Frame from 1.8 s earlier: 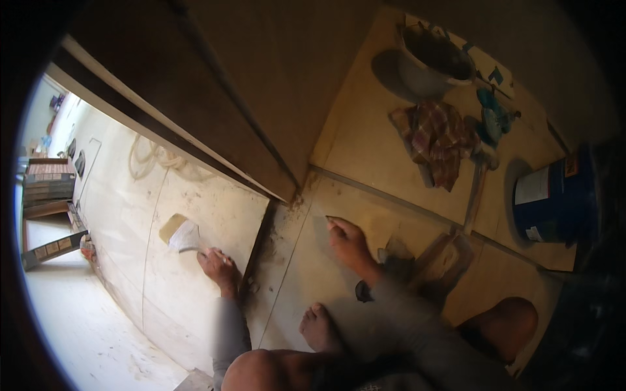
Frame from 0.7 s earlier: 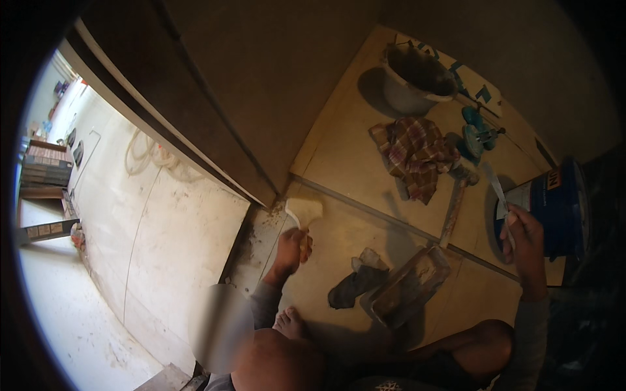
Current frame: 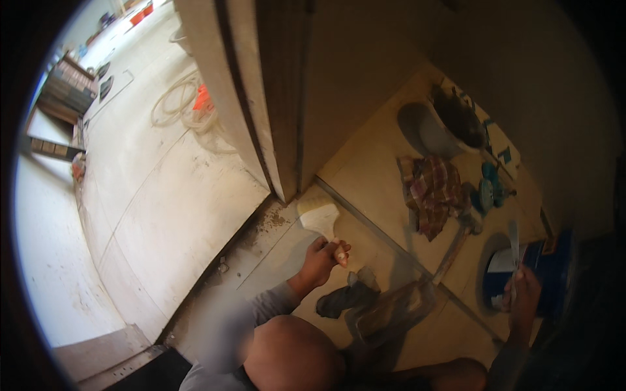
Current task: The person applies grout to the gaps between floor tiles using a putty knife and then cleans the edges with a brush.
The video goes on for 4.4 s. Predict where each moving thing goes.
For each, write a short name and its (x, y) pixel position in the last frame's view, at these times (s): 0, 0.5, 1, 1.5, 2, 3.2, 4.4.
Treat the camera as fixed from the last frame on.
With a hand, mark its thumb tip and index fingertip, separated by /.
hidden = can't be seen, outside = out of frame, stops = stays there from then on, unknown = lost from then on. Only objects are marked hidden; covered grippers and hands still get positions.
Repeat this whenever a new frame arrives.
wide white paintbrush: (321, 219) (330, 213) (311, 221) (311, 225) (314, 219) (290, 228) (175, 215)
metal putty knife: (515, 252) (523, 258) (521, 259) (522, 260) (523, 259) (527, 260) (313, 217)
left hand: (336, 240)/(339, 242) (354, 223)/(356, 229) (338, 227)/(342, 230) (340, 231)/(342, 236) (338, 228)/(343, 233) (310, 243)/(313, 249) (188, 223)/(192, 228)
right hand: (521, 271)/(513, 266) (527, 277)/(523, 270) (526, 277)/(522, 270) (527, 280)/(522, 273) (527, 279)/(524, 272) (531, 281)/(527, 273) (319, 225)/(312, 224)

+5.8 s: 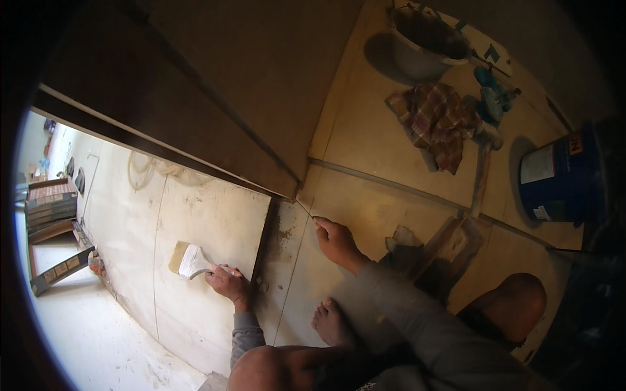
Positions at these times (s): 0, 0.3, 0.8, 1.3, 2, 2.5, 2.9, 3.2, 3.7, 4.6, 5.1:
metal putty knife: (308, 212) (311, 200) (309, 185) (313, 182) (318, 181) (318, 199) (323, 204) (336, 169) (326, 180) (354, 177) (338, 174)
right hand: (319, 223)/(316, 216) (322, 211)/(320, 205) (309, 190)/(307, 181) (309, 197)/(305, 188) (323, 193)/(321, 186) (326, 205)/(320, 210) (333, 213)/(327, 216) (348, 174)/(346, 172) (338, 188)/(334, 191) (366, 187)/(363, 182) (350, 176)/(348, 177)

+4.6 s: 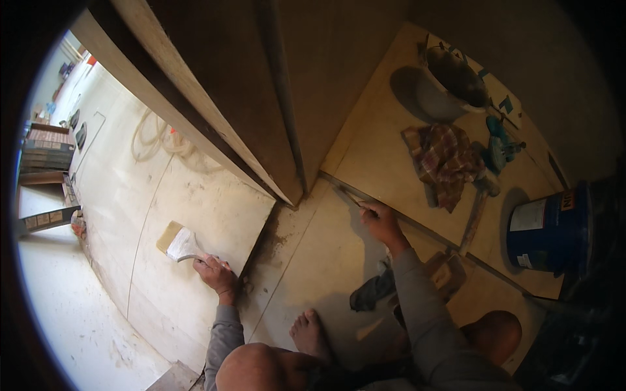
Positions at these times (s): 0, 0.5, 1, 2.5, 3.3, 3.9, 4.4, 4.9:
metal putty knife: (353, 199) (339, 193) (357, 202) (330, 193) (319, 210) (328, 197) (326, 198) (332, 190)
right hand: (363, 211)/(361, 206) (350, 198)/(348, 199) (370, 210)/(369, 210) (339, 205)/(333, 209) (326, 216)/(319, 221) (349, 198)/(346, 203) (339, 202)/(343, 207) (344, 192)/(343, 194)

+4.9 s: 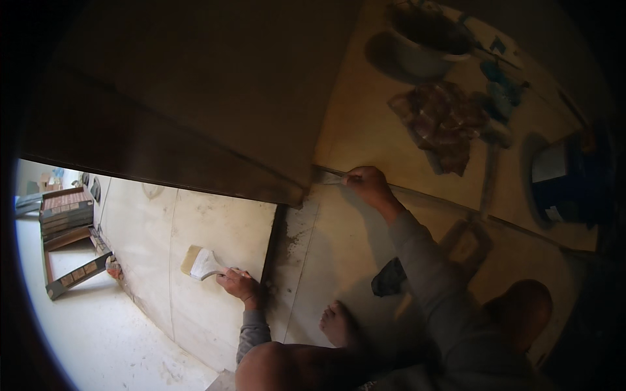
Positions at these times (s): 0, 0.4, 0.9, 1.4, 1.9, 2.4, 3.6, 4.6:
wide white paintbrush: (206, 265) (210, 262) (204, 266) (208, 263) (207, 264) (334, 234) (341, 201) (389, 217)
metal putty knife: (335, 179) (338, 178) (321, 174) (330, 172) (329, 202) (417, 104) (571, 173) (574, 175)
left hand: (225, 268)/(226, 270) (228, 266)/(231, 267) (225, 270)/(223, 272) (225, 266)/(227, 267) (227, 266)/(226, 267) (331, 264)/(329, 267) (344, 217)/(349, 225) (387, 232)/(389, 238)
right hand: (347, 178)/(347, 180) (348, 178)/(350, 177) (330, 176)/(333, 174) (340, 166)/(342, 169) (340, 207)/(341, 203) (454, 127)/(450, 118) (590, 201)/(585, 194) (591, 199)/(585, 194)

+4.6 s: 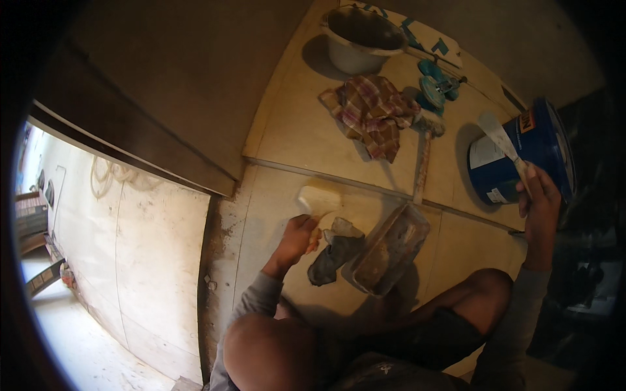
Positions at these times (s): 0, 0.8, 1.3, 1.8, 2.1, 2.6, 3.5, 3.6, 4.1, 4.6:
wide white paintbrush: (319, 204) (282, 192) (257, 212) (275, 185) (266, 193) (263, 198) (254, 228) (239, 241) (234, 258) (213, 263)
left hand: (317, 219)/(321, 225) (281, 203)/(287, 211) (273, 222)/(283, 228) (297, 184)/(304, 185) (291, 186)/(295, 187) (292, 190)/(295, 191) (280, 231)/(280, 233) (264, 244)/(262, 244) (235, 280)/(227, 275) (206, 275)/(202, 266)

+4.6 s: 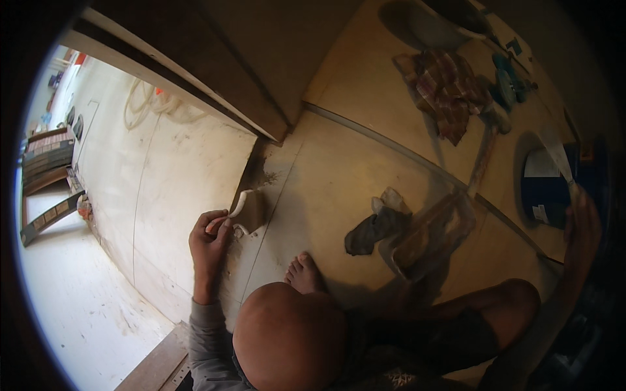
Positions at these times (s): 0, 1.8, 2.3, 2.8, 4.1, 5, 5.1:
wide white paintbrush: (242, 212) (229, 220) (245, 257) (243, 248) (308, 161) (175, 221) (180, 223)
metal putty knife: (562, 164) hidden hidden hidden (508, 131) (343, 153) (338, 143)
left hand: (230, 224)/(228, 214) (225, 235)/(222, 237) (244, 270)/(236, 263) (238, 262)/(237, 264) (323, 191)/(326, 181) (160, 236)/(166, 232) (163, 238)/(172, 235)

